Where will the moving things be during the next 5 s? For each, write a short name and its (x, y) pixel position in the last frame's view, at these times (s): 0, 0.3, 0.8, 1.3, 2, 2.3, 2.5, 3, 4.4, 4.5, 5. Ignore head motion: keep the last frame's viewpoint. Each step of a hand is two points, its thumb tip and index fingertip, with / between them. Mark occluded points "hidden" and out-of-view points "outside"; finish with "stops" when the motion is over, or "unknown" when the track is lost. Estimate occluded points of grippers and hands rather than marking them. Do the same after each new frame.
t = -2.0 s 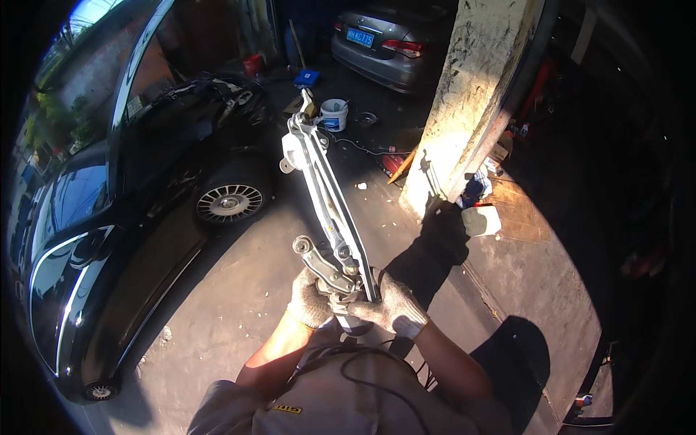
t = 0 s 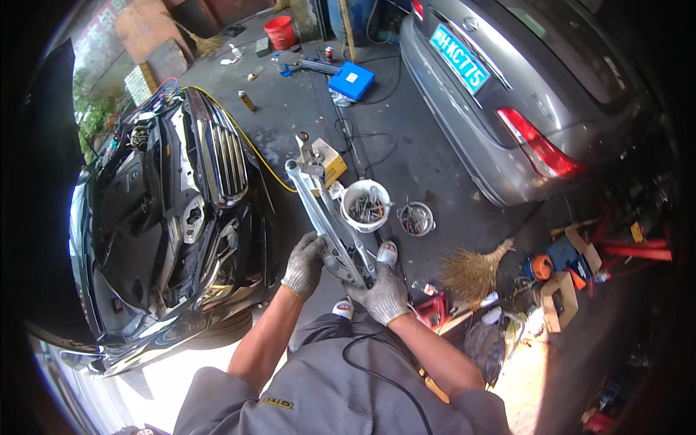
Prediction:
silver wiper linkage with motor: (329, 228) (339, 173) (374, 116) (363, 87) (357, 84) (365, 90) (362, 83) (374, 94) (355, 97) (354, 99) (348, 114)
left hand: (319, 244)/(325, 237) (338, 190)/(339, 188) (348, 127)/(334, 112) (351, 120)/(355, 107) (345, 142)/(336, 112) (338, 146)/(336, 115) (340, 149)/(336, 114) (344, 153)/(341, 119) (311, 128)/(339, 126) (304, 126)/(346, 123) (300, 124)/(349, 129)
right hand: (347, 291)/(375, 269) (368, 235)/(387, 216) (386, 172)/(381, 160) (372, 143)/(362, 138) (409, 11)/(382, 15) (425, 23)/(402, 23) (434, 17)/(391, 11) (446, 28)/(419, 29) (405, 19)/(409, 23) (395, 23)/(404, 25) (384, 28)/(404, 29)

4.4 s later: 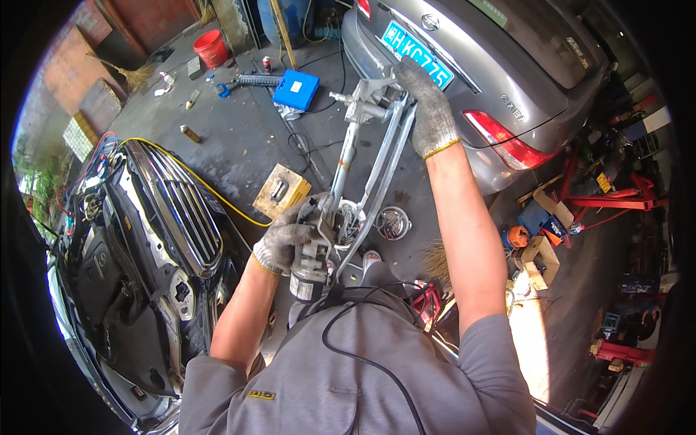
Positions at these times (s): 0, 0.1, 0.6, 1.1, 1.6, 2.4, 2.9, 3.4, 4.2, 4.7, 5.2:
silver wiper linkage with motor: (350, 179) (348, 181) (341, 193) (346, 200) (356, 202) (362, 201) (361, 198) (368, 196) (367, 192) (367, 197) (366, 203)
left hand: (311, 232)/(331, 205) (302, 228)/(335, 196) (291, 218)/(338, 200) (307, 195)/(333, 197) (324, 192)/(345, 197) (335, 218)/(345, 210) (339, 227)/(342, 207) (349, 232)/(342, 205) (346, 243)/(335, 206) (347, 248)/(336, 206) (342, 254)/(338, 218)
right hand: (399, 66)/(395, 60) (388, 72)/(389, 64) (368, 74)/(384, 63) (393, 87)/(389, 90) (410, 104)/(403, 106) (417, 112)/(409, 115) (426, 112)/(395, 121) (441, 123)/(405, 125) (431, 116)/(404, 121) (442, 134)/(408, 129) (433, 133)/(397, 136)

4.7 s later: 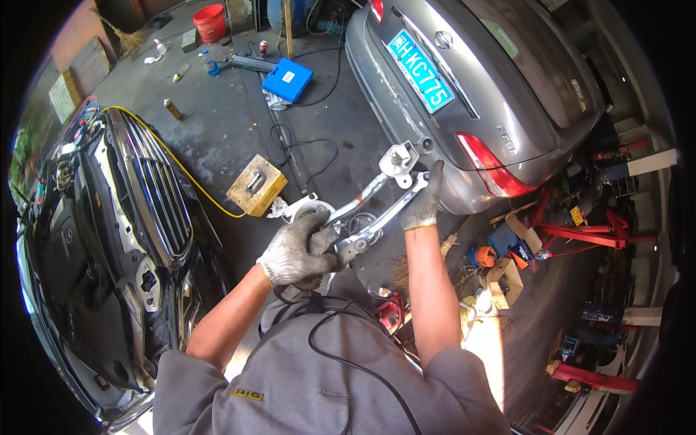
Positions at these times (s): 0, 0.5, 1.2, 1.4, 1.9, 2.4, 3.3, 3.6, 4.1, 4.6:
silver wiper linkage with motor: (359, 212) (357, 217) (319, 202) (314, 198) (307, 192) (297, 201) (286, 207) (291, 200) (290, 208) (315, 205)
left hand: (335, 263)/(325, 216) (328, 268)/(325, 229) (272, 215)/(295, 214) (270, 210)/(304, 204) (295, 214)/(327, 203) (264, 219)/(289, 218) (275, 216)/(294, 213) (280, 206)/(296, 203) (289, 212)/(293, 211) (298, 205)/(310, 202)
right hand: (442, 160)/(409, 148) (433, 157)/(398, 154) (343, 228)/(328, 228) (342, 240)/(333, 235) (322, 283)/(326, 264) (354, 280)/(356, 271) (336, 262)/(338, 261) (376, 230)/(376, 228) (367, 231)/(366, 228) (392, 235)/(394, 232)

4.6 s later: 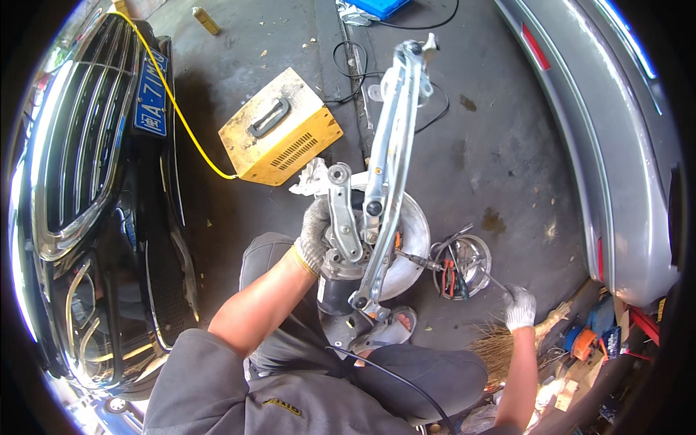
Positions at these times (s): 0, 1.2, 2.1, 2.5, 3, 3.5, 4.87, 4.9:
silver wiper linkage with motor: (381, 196) (414, 215) (421, 227) (406, 222) (391, 211) (388, 224) (402, 233) (403, 233)
slim metal wrench: (498, 284) hidden hidden hidden hidden hidden (409, 269) (408, 270)
left hand: (334, 182)/(370, 183) (364, 199)/(393, 205) (372, 206)/(399, 211) (357, 198)/(385, 203) (363, 197)/(378, 201) (368, 224)/(383, 229) (405, 201)/(407, 204) (406, 202)/(409, 205)
right hand: (505, 294)/(509, 288) (414, 271)/(405, 254) (421, 272)/(421, 259) (414, 258)/(414, 253) (400, 248)/(406, 246) (400, 262)/(405, 257) (422, 285)/(430, 274) (423, 284)/(432, 277)

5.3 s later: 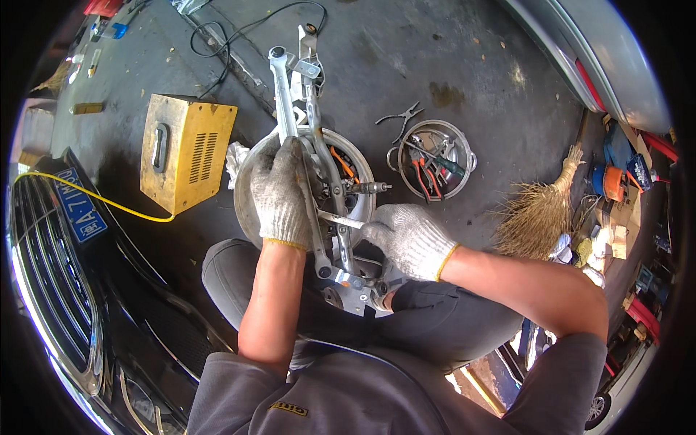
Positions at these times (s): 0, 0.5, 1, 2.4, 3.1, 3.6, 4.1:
silver wiper linkage with motor: (313, 174) (309, 173) (311, 172) (330, 170) (330, 170) (333, 172) (324, 170)
slim metal wrench: (346, 222) (348, 222) (341, 223) (347, 240) (353, 231) (351, 223) (347, 221)
left hand: (290, 141)/(299, 139) (290, 142)/(304, 145) (286, 141)/(303, 147) (316, 207)/(314, 194) (316, 203)/(324, 194) (315, 205)/(320, 193) (318, 169)/(302, 146)
right hand: (365, 231)/(375, 231) (365, 242)/(371, 234) (356, 236)/(360, 240) (347, 252)/(344, 257) (357, 246)/(360, 248) (363, 239)/(367, 236) (361, 237)/(368, 234)

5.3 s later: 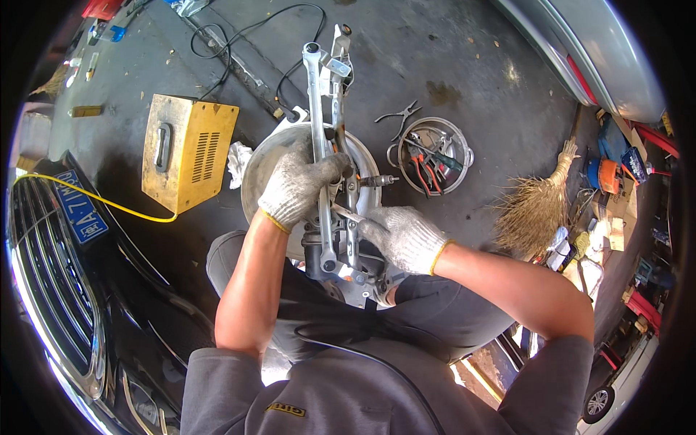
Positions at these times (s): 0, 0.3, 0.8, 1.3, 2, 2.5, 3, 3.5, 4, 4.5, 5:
silver wiper linkage with motor: (329, 169) (329, 166) (330, 165) (329, 165) (330, 165) (332, 167) (334, 172) (314, 169) (311, 165) (304, 166) (301, 164)
slim metal wrench: (350, 215) (346, 220) (348, 216) (350, 210) (343, 221) (344, 219) (340, 223) (333, 220) (328, 224) (318, 232) (320, 223)
left hand: (345, 159)/(333, 150) (337, 147)/(333, 144) (337, 147)/(329, 147) (336, 146)/(335, 144) (335, 151)/(332, 143) (332, 143)/(337, 148) (329, 160)/(335, 149) (315, 141)/(323, 149) (317, 153)/(320, 158) (308, 172)/(314, 156) (302, 150)/(313, 140)
right hand: (363, 226)/(369, 229) (358, 238)/(363, 242) (359, 226)/(370, 233) (366, 218)/(380, 223) (358, 234)/(364, 237) (355, 237)/(356, 234) (351, 236)/(354, 239) (347, 232)/(349, 235) (344, 235)/(348, 237) (330, 248)/(333, 248) (334, 243)/(334, 237)

